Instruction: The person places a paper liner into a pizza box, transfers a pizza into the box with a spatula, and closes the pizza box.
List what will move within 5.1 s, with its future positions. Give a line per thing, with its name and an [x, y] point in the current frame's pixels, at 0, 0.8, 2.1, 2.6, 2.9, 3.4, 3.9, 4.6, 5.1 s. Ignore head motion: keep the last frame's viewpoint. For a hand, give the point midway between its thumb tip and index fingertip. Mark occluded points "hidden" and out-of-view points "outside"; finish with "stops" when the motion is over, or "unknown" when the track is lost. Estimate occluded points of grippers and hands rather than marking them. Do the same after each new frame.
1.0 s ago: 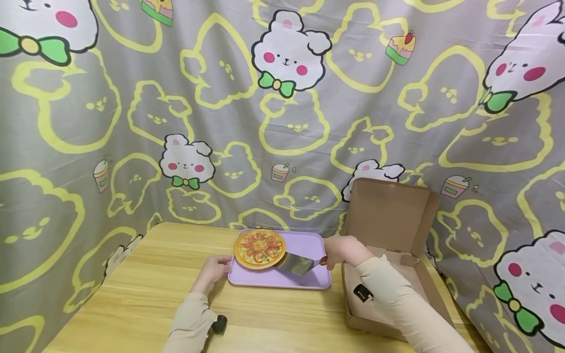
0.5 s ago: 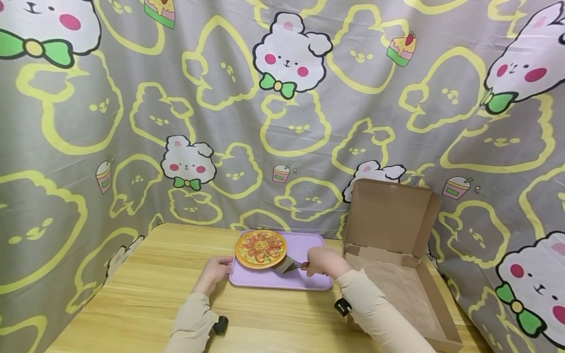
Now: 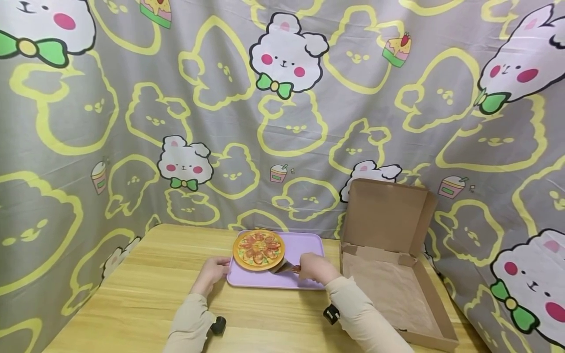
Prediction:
round toy pizza: [259, 249] [258, 249] [264, 248] [271, 247] [277, 250] [295, 251] [317, 251] [347, 252] [370, 257]
metal spatula with wooden handle: [286, 266] [283, 264] [291, 264] [299, 265] [306, 269] [326, 275] [349, 278] [380, 285] [404, 291]
left hand: [229, 268] [229, 268] [229, 268] [229, 268] [229, 268] [228, 265] [230, 260] [254, 253] [279, 253]
right hand: [305, 280] [296, 277] [303, 279] [312, 280] [321, 286] [342, 294] [368, 301] [399, 310] [421, 317]

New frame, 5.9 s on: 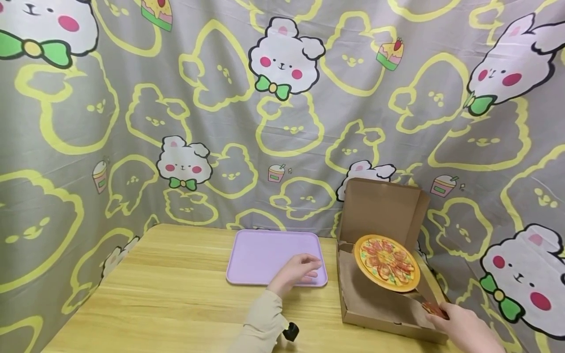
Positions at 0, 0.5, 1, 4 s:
round toy pizza: [387, 263] [387, 268] [385, 271] [378, 275]
metal spatula with wooden handle: [418, 297] [418, 303] [416, 305] [409, 289]
left hand: [322, 266] [339, 282] [345, 292] [344, 292]
right hand: [434, 324] [434, 331] [434, 333] [434, 298]

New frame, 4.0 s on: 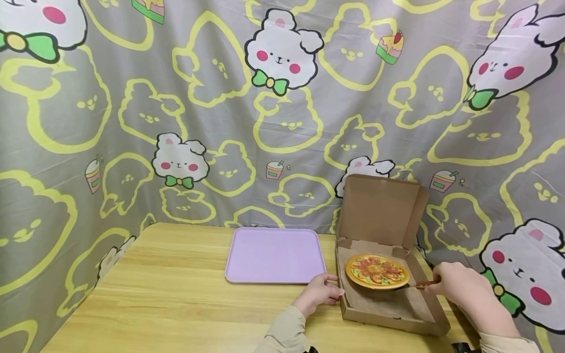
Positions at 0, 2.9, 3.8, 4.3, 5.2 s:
metal spatula with wooden handle: [410, 285] [426, 283] [404, 271] [396, 266] [377, 256]
left hand: [344, 289] [344, 289] [344, 289] [344, 287] [306, 267]
right hand: [434, 294] [483, 318] [447, 296] [435, 289] [417, 277]

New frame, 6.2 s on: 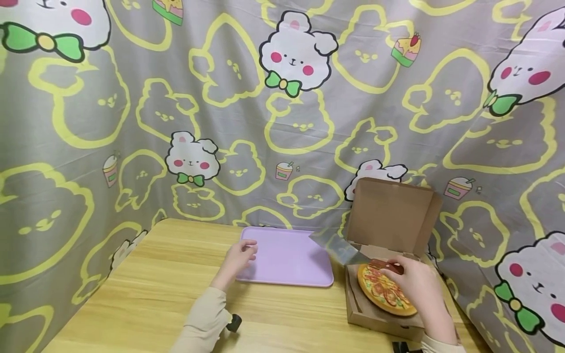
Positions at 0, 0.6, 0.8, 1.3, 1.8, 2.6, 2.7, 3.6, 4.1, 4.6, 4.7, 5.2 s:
metal spatula with wooden handle: [344, 252] [326, 253] [319, 254] [302, 254] [296, 258] [303, 259] [302, 260] [290, 264] stops
purple plastic tray: [284, 256] [284, 256] [284, 256] [284, 256] [284, 256] [284, 256] [284, 256] [280, 255] [268, 254] [250, 254] [246, 254] [228, 254]
left hand: [256, 247] [236, 248] [233, 251] [231, 256] [233, 258] [234, 258] [233, 257] [228, 267] [214, 266] [193, 267] [189, 267] [166, 268]
right hand: [386, 271] [360, 265] [353, 264] [331, 265] [321, 271] [325, 272] [326, 271] [343, 258] [366, 253] [398, 241] [405, 236] [440, 213]

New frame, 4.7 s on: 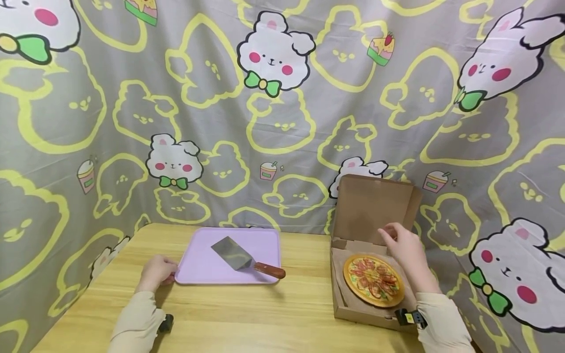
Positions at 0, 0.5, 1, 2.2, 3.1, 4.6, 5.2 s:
purple plastic tray: [230, 255] [211, 256] stops
cardboard pizza box: [374, 258] [374, 258] [374, 257] [374, 258] [371, 258] [332, 251] [326, 247]
left hand: [173, 272] [149, 273] [144, 256] [237, 192] [304, 196] [293, 195] [288, 200]
right hand: [386, 230] [418, 206] [426, 202] [423, 200] [418, 202] [375, 194] [372, 198]

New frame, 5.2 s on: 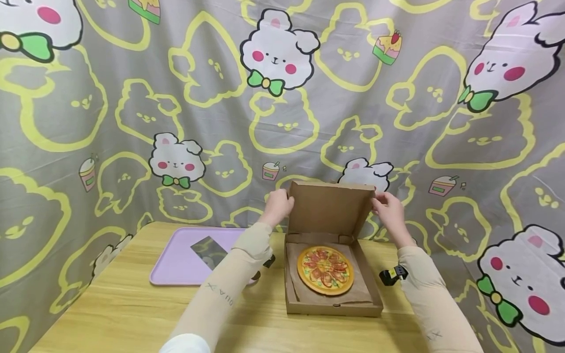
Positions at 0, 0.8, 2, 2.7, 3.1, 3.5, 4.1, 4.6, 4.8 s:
cardboard pizza box: [328, 249] [333, 260] [331, 269] stops
left hand: [290, 201] [293, 227] [298, 276] [294, 283] stops
right hand: [376, 200] [382, 232] [379, 286] [375, 297] stops

